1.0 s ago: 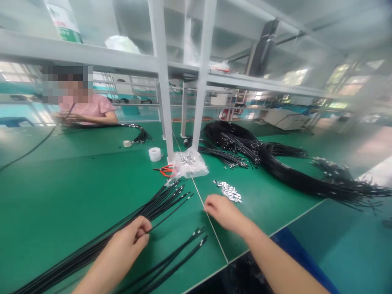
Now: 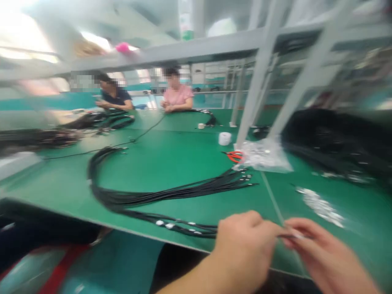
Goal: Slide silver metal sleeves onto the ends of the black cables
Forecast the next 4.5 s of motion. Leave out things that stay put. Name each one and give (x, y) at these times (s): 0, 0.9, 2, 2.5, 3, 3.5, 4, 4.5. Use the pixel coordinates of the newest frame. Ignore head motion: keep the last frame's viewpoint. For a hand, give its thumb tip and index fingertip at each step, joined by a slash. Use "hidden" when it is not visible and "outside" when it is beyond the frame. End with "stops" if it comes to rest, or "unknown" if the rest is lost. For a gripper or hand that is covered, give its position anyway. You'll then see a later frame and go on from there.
black cable: (135, 213) (166, 199) (194, 203) (195, 206) (173, 203) (165, 206) (164, 205) (160, 207)
silver metal sleeve: hidden hidden hidden hidden (293, 212) (290, 221) (279, 226) (271, 223)
left hand: (275, 240)/(284, 236) (257, 224)/(270, 229) (248, 223)/(249, 221) (262, 223)/(261, 229) (266, 219)/(278, 215) (262, 227)/(280, 227) (264, 230)/(271, 219) (274, 227)/(272, 225)

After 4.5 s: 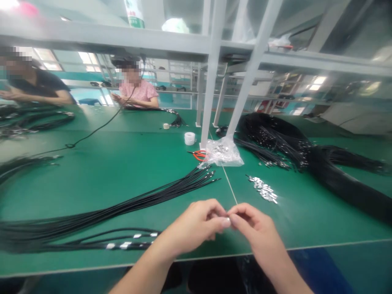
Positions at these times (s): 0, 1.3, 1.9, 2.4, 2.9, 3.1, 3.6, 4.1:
black cable: hidden (122, 213) (134, 210) (122, 216) (108, 221) (107, 221) (104, 223) (108, 220)
silver metal sleeve: hidden hidden hidden hidden (238, 210) (235, 213) (229, 217) (224, 219)
left hand: (229, 224)/(229, 221) (166, 203)/(163, 206) (199, 207)/(198, 208) (221, 218)/(225, 222) (217, 219)/(226, 218) (217, 221)/(227, 222) (216, 218)/(221, 213) (222, 220)/(224, 217)
right hand: (231, 214)/(230, 218) (261, 192)/(257, 193) (253, 181)/(257, 181) (255, 181)/(251, 184) (244, 207)/(238, 209) (238, 211)/(235, 214) (232, 214)/(229, 217) (229, 212)/(229, 219)

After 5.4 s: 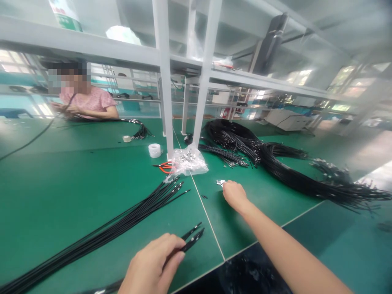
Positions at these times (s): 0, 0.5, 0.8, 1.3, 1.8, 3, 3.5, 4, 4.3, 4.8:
black cable: (80, 292) outside outside outside outside outside outside hidden hidden hidden
black cable: hidden hidden hidden hidden hidden hidden hidden outside outside (19, 279)
silver metal sleeve: hidden hidden (201, 225) (199, 231) (194, 244) hidden hidden hidden hidden hidden
left hand: (183, 253)/(186, 256) (181, 247)/(192, 240) (180, 249)/(193, 238) (179, 254)/(194, 245) (181, 254)/(192, 230) (185, 258)/(190, 255) (174, 273)/(167, 268) (77, 262)/(82, 257) (71, 255)/(79, 252) (134, 206)/(136, 200)
right hand: (219, 187)/(220, 186) (208, 215)/(206, 220) (206, 225)/(203, 222) (203, 228)/(203, 225) (190, 247)/(193, 243) (190, 249)/(192, 258) unknown

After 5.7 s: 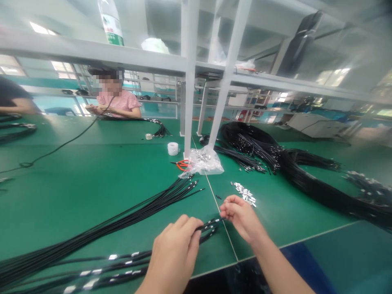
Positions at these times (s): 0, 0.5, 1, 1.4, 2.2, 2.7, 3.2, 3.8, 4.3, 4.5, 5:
black cable: (64, 262) (70, 261) (71, 260) (62, 264) (69, 260) (124, 252) (115, 251) (69, 263) (67, 263) (52, 270) outside
silver metal sleeve: hidden (233, 205) (230, 214) (221, 220) (204, 233) hidden hidden hidden hidden hidden hidden
silver metal sleeve: hidden hidden hidden hidden hidden hidden (241, 193) (221, 226) (207, 238) hidden hidden
left hand: (196, 231)/(204, 231) (196, 231)/(203, 231) (197, 236)/(208, 223) (192, 243)/(208, 231) (200, 239)/(204, 234) (200, 234)/(201, 242) (203, 231)/(206, 238) (199, 239)/(213, 233) (203, 238)/(211, 228) (207, 239)/(210, 236) (115, 285)/(119, 289)
right hand: (225, 204)/(228, 204) (231, 204)/(233, 208) (228, 213)/(228, 211) (224, 221)/(224, 219) (209, 227)/(205, 230) (222, 211)/(215, 208) (241, 194)/(244, 196) (224, 225)/(224, 224) (209, 236)/(208, 232) (213, 230)/(213, 235) (216, 231)/(217, 237)

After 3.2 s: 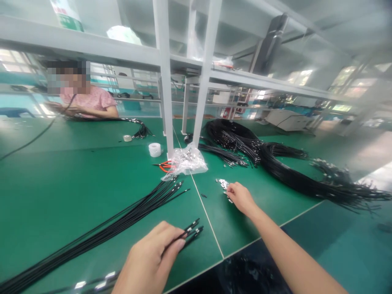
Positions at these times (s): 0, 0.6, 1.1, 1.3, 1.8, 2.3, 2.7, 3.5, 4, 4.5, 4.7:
black cable: (70, 288) outside outside outside outside hidden hidden hidden hidden hidden hidden
black cable: hidden hidden hidden hidden hidden (16, 279) (17, 269) outside outside outside outside
silver metal sleeve: (226, 191) (204, 230) (189, 247) hidden hidden hidden hidden hidden hidden hidden hidden
silver metal sleeve: hidden hidden hidden hidden hidden hidden hidden (208, 221) (206, 226) (197, 235) (191, 242)
left hand: (184, 240)/(189, 246) (180, 249)/(195, 240) (185, 247)/(194, 235) (189, 248)/(193, 243) outside (95, 231)/(98, 232) (115, 218)/(117, 213) (181, 246)/(193, 239) (178, 248)/(193, 245) (177, 243)/(187, 244) (179, 245)/(187, 242)
right hand: (226, 191)/(229, 194) (207, 230)/(207, 227) (191, 245)/(190, 239) (195, 237)/(196, 242) (199, 236)/(202, 241) (236, 195)/(234, 198) (221, 188)/(223, 187) (211, 219)/(211, 220) (208, 225)/(207, 226) (198, 234)/(199, 235) (192, 239)/(192, 237)

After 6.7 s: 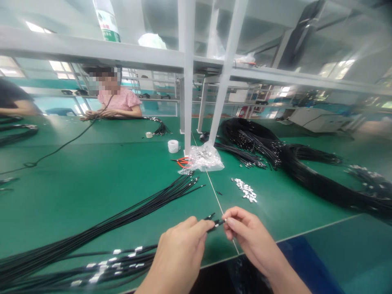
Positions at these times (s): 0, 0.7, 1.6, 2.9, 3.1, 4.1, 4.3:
black cable: (70, 257) (70, 256) outside hidden hidden hidden hidden
black cable: hidden hidden hidden (106, 243) (89, 251) (79, 252) (70, 255)
silver metal sleeve: (224, 220) (206, 228) hidden hidden hidden hidden hidden
silver metal sleeve: hidden hidden hidden hidden (229, 205) (210, 228) (211, 225)
left hand: (198, 234)/(217, 227) (204, 233)/(210, 224) (123, 245)/(127, 243) (198, 218)/(206, 209) (206, 228)/(217, 221) (208, 228)/(215, 219) (208, 226)/(212, 225)
right hand: (226, 218)/(224, 221) (211, 225)/(209, 222) (221, 221)/(221, 219) (235, 188)/(232, 186) (230, 203)/(227, 202) (213, 226)/(214, 226) (216, 220)/(215, 224)

